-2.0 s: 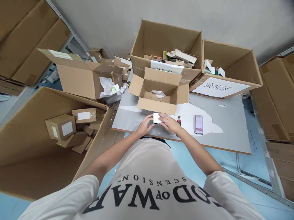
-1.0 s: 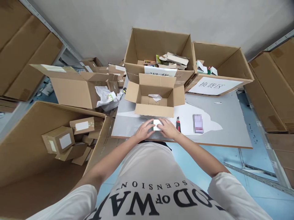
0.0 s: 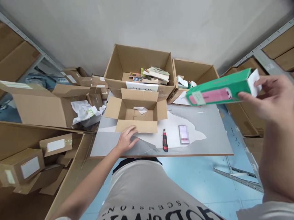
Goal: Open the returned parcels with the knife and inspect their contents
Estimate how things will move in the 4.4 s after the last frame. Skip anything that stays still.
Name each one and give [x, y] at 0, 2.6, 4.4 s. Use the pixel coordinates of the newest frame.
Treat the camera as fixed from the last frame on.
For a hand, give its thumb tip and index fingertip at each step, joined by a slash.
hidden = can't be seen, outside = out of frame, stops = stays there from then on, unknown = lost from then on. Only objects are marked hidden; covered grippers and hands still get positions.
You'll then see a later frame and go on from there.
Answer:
green and white product box: [223, 89] [210, 91] [210, 91]
open empty cardboard box: [137, 111] outside hidden
small taped cardboard parcel: [21, 167] [21, 167] [10, 173]
left hand: [138, 138]/[138, 133] outside unknown
right hand: [237, 95]/[251, 82] [76, 95]/[82, 70] [8, 170]/[6, 158]

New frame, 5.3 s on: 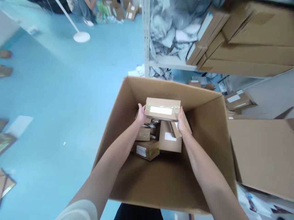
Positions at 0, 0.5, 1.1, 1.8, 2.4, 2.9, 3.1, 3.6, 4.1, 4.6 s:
small taped cardboard parcel: [162, 109] outside hidden hidden hidden hidden hidden hidden outside hidden
left hand: [138, 103]/[150, 104] [82, 185]/[121, 144] outside/[150, 179] unknown

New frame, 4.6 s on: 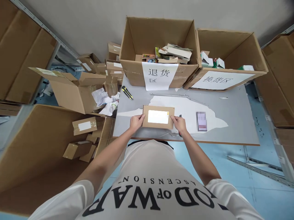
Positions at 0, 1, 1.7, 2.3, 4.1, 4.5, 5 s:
left hand: [144, 116]/[144, 118] [145, 127]/[145, 123] [144, 117]/[143, 119] [141, 118]/[143, 119] [144, 120]/[143, 118] [146, 130]/[147, 127] [143, 117]/[143, 116]
right hand: [172, 116]/[171, 122] [169, 130]/[169, 124] [172, 118]/[171, 121] unknown

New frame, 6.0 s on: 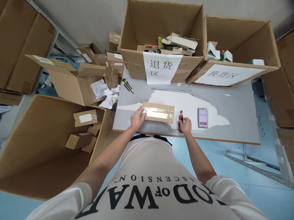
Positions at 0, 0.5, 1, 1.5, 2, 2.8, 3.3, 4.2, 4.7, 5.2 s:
red and black utility knife: [181, 120] [187, 110] [129, 108] [130, 106] [138, 111] [189, 115] [189, 120] [185, 122] [189, 123] [179, 121]
left hand: [146, 113]/[145, 109] [151, 126]/[155, 119] [151, 126]/[155, 119] [152, 127]/[155, 119] [152, 128]/[154, 119] [154, 125]/[155, 118] [155, 124]/[153, 106] [156, 122]/[153, 105] [147, 103]/[145, 96] [146, 106]/[146, 105]
right hand: [180, 119]/[183, 119] [188, 113]/[192, 109] [159, 114]/[150, 109] [158, 114]/[149, 110] [159, 115]/[151, 110] [194, 121]/[190, 113] [184, 124]/[183, 118] [183, 134]/[181, 128] [183, 126]/[182, 124] [180, 117]/[180, 116]

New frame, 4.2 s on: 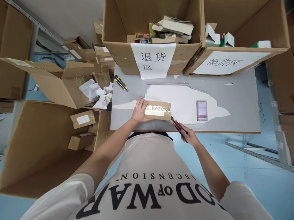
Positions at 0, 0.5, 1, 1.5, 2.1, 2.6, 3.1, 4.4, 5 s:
red and black utility knife: [179, 127] [181, 123] [177, 115] [170, 93] [175, 101] [168, 125] [174, 118] [179, 118] [181, 122]
left hand: [153, 121]/[148, 103] [141, 102]/[138, 95] [141, 106]/[141, 104] [147, 120]/[147, 118] [147, 113]/[144, 108] [154, 93]/[154, 92] [147, 92]/[146, 91] [156, 120]/[154, 99] [155, 119]/[154, 101]
right hand: [180, 131]/[178, 125] [180, 124]/[180, 121] [176, 115]/[177, 113] [169, 93]/[169, 92] [173, 103]/[175, 102] [168, 126]/[168, 123] [174, 117]/[175, 117] [179, 120]/[180, 112] [182, 126]/[181, 117]

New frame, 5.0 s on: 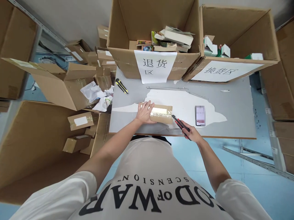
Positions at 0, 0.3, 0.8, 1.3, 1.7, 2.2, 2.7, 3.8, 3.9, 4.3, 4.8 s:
red and black utility knife: [181, 125] [182, 127] [188, 126] [179, 120] [178, 130] [178, 130] [178, 130] [178, 130] hidden hidden hidden
left hand: [156, 122]/[154, 103] [156, 122]/[154, 103] [156, 123]/[154, 103] [154, 123]/[153, 110] [152, 130]/[154, 119] [152, 132]/[154, 119] [151, 133]/[153, 121] [150, 119]/[150, 120] [151, 118]/[149, 120] [152, 119]/[150, 110] [148, 126]/[140, 105]
right hand: [182, 129]/[181, 120] [183, 132]/[181, 123] [187, 131]/[190, 124] [178, 126]/[179, 118] [171, 115]/[174, 105] [162, 112]/[159, 105] [165, 99]/[168, 94] [159, 120]/[156, 122] [158, 119]/[157, 121] [163, 118]/[166, 111] [163, 121]/[173, 108]

